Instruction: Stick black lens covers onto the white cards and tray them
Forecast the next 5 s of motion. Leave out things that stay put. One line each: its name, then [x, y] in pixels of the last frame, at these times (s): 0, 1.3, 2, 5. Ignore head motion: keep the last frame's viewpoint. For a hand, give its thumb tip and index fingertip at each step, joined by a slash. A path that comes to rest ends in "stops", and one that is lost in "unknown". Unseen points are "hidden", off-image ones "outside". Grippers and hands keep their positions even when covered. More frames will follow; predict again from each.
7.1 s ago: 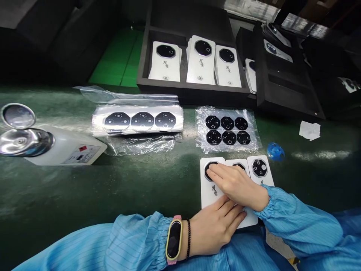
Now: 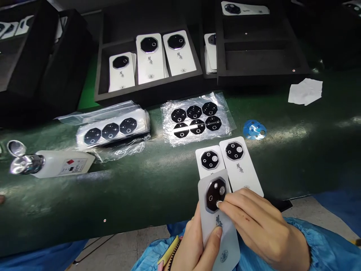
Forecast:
white card with black camera module: [219, 224] [230, 233] [188, 197] [176, 183]
small white wiping cloth: [219, 204] [276, 215] [282, 170] hidden
left hand: [219, 226]/[210, 194] [231, 234]/[235, 190] [188, 190]/[173, 168] [215, 197]/[215, 207]
right hand: [233, 209]/[219, 205] [262, 203]/[262, 214] [270, 164]/[265, 169] [231, 210]/[221, 209]

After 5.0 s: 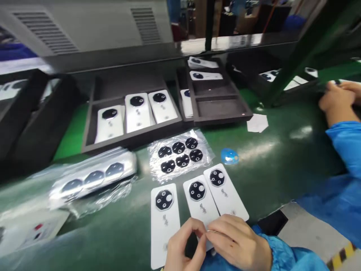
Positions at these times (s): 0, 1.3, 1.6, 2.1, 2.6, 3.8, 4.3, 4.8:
small white wiping cloth: hidden hidden hidden [201, 197] hidden hidden [207, 186] [225, 184]
left hand: [203, 229]/[204, 241] [200, 228]/[206, 216] [200, 226]/[206, 216] [200, 226]/[206, 213] [200, 226]/[206, 218] [197, 224]/[205, 218] [200, 224]/[206, 212] [231, 225]/[237, 211]
right hand: [214, 237]/[207, 240] [198, 199]/[193, 198] [197, 198]/[193, 199] [197, 194]/[194, 197] [200, 199]/[193, 198] [191, 194]/[188, 197] [202, 184]/[199, 186] [221, 180]/[219, 184]

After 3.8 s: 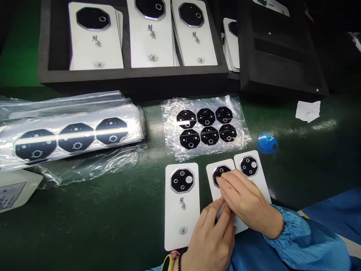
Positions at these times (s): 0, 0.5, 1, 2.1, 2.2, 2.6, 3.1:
small white wiping cloth: hidden [256, 182] [274, 181] hidden hidden hidden hidden
left hand: [231, 220]/[235, 210] [235, 221]/[236, 204] [274, 229]/[277, 212] [267, 224]/[269, 206] [268, 225]/[270, 207] [271, 223]/[270, 206] [275, 226]/[272, 207]
right hand: [224, 183]/[216, 184] [248, 177]/[242, 177] [270, 175]/[262, 178] [264, 175]/[253, 179] [260, 172]/[251, 178] [255, 170]/[247, 176] [257, 170]/[247, 176]

